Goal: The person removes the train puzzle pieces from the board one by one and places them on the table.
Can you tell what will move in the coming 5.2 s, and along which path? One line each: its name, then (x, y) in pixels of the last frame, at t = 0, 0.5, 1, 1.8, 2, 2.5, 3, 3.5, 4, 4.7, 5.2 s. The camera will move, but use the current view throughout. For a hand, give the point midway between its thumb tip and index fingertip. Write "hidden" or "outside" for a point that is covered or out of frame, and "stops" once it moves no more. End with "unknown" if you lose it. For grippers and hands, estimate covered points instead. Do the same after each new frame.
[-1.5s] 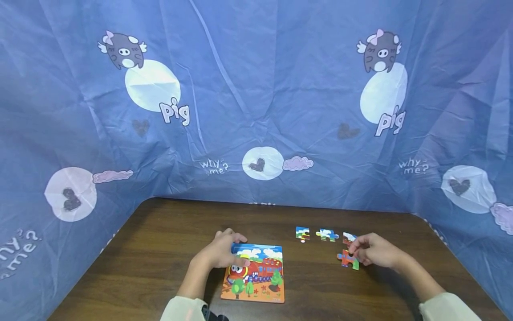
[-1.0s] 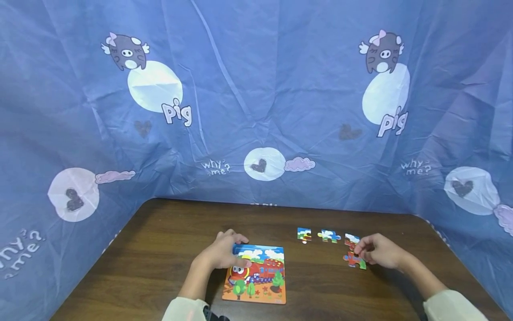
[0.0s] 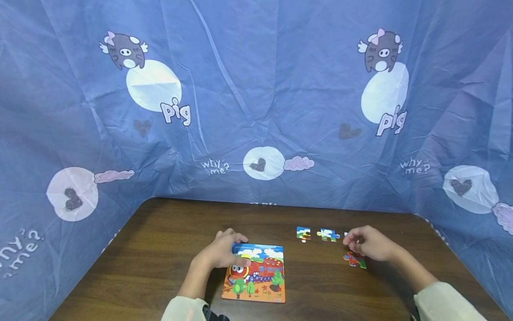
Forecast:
red center puzzle piece with blue wheel tab: (254, 271) (254, 271) (254, 271) (254, 271) (254, 271) (254, 271) (255, 269) (255, 268) (256, 266) (259, 264) (264, 258)
right hand: (341, 243) (312, 242) (288, 248) (262, 259) (257, 261) (254, 263) (256, 262) (254, 262) (255, 262) (260, 255) (270, 244)

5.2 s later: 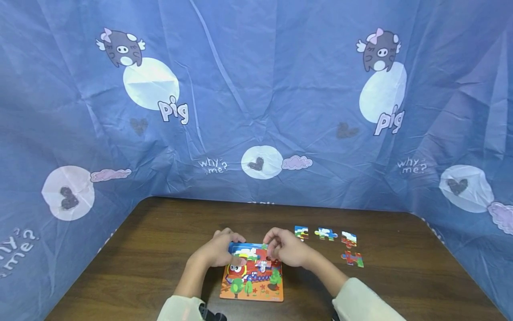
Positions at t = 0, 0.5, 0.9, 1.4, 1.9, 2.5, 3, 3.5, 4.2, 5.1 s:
red center puzzle piece with blue wheel tab: (262, 258) (279, 247) (296, 244) (312, 244) (327, 250) stops
right hand: (268, 243) (282, 235) (296, 230) (310, 231) (325, 238) (325, 242) (326, 242) (325, 243) (320, 241) (279, 242)

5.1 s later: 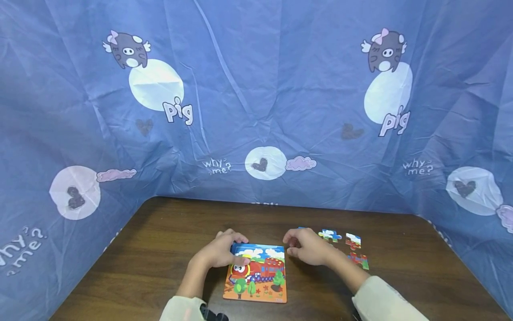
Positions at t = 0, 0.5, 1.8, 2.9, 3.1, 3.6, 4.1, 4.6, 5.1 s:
train face puzzle piece: (239, 269) (239, 269) (239, 269) (238, 268) (239, 268) (239, 267) (240, 265) (246, 260) (265, 253)
right hand: (282, 243) (264, 249) (243, 265) (242, 263) (242, 263) (243, 264) (245, 258) (249, 251) (267, 244)

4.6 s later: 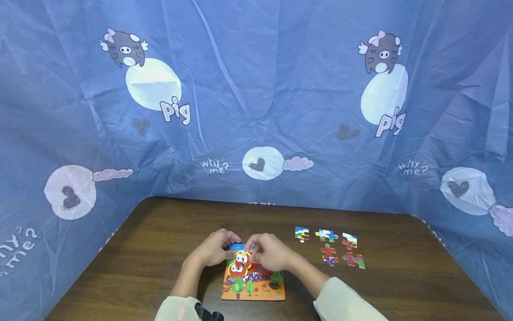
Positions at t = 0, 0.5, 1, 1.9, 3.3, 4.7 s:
train face puzzle piece: (243, 259) (262, 253) (282, 250) (303, 252) stops
right hand: (247, 251) (265, 243) (285, 241) (303, 242) (305, 243) (270, 277)

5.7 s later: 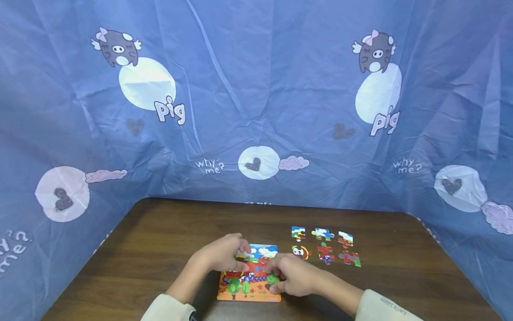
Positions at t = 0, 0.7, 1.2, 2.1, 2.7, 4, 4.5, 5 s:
orange corner puzzle piece with green tree: (271, 289) (271, 289) (271, 289) (271, 289) (271, 289) (282, 273) (311, 272) (334, 271)
left hand: (248, 258) (248, 267) (248, 267) (246, 270) stops
right hand: (265, 277) (266, 276) (264, 276) (264, 276) (263, 276) (284, 257) (308, 256) (332, 256)

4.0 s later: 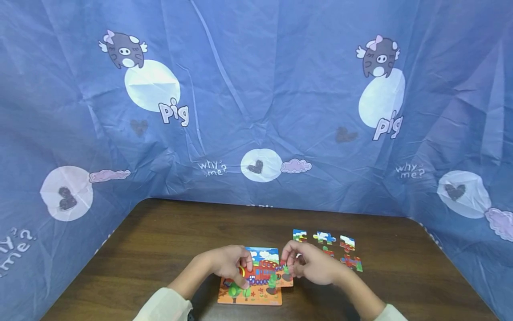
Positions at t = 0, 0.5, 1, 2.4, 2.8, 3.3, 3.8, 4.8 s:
orange corner puzzle piece with green tree: (284, 276) (312, 276) (336, 275) (362, 286) stops
right hand: (285, 260) (310, 259) (334, 260) (358, 270) (358, 270) (358, 269) (337, 262) (288, 267)

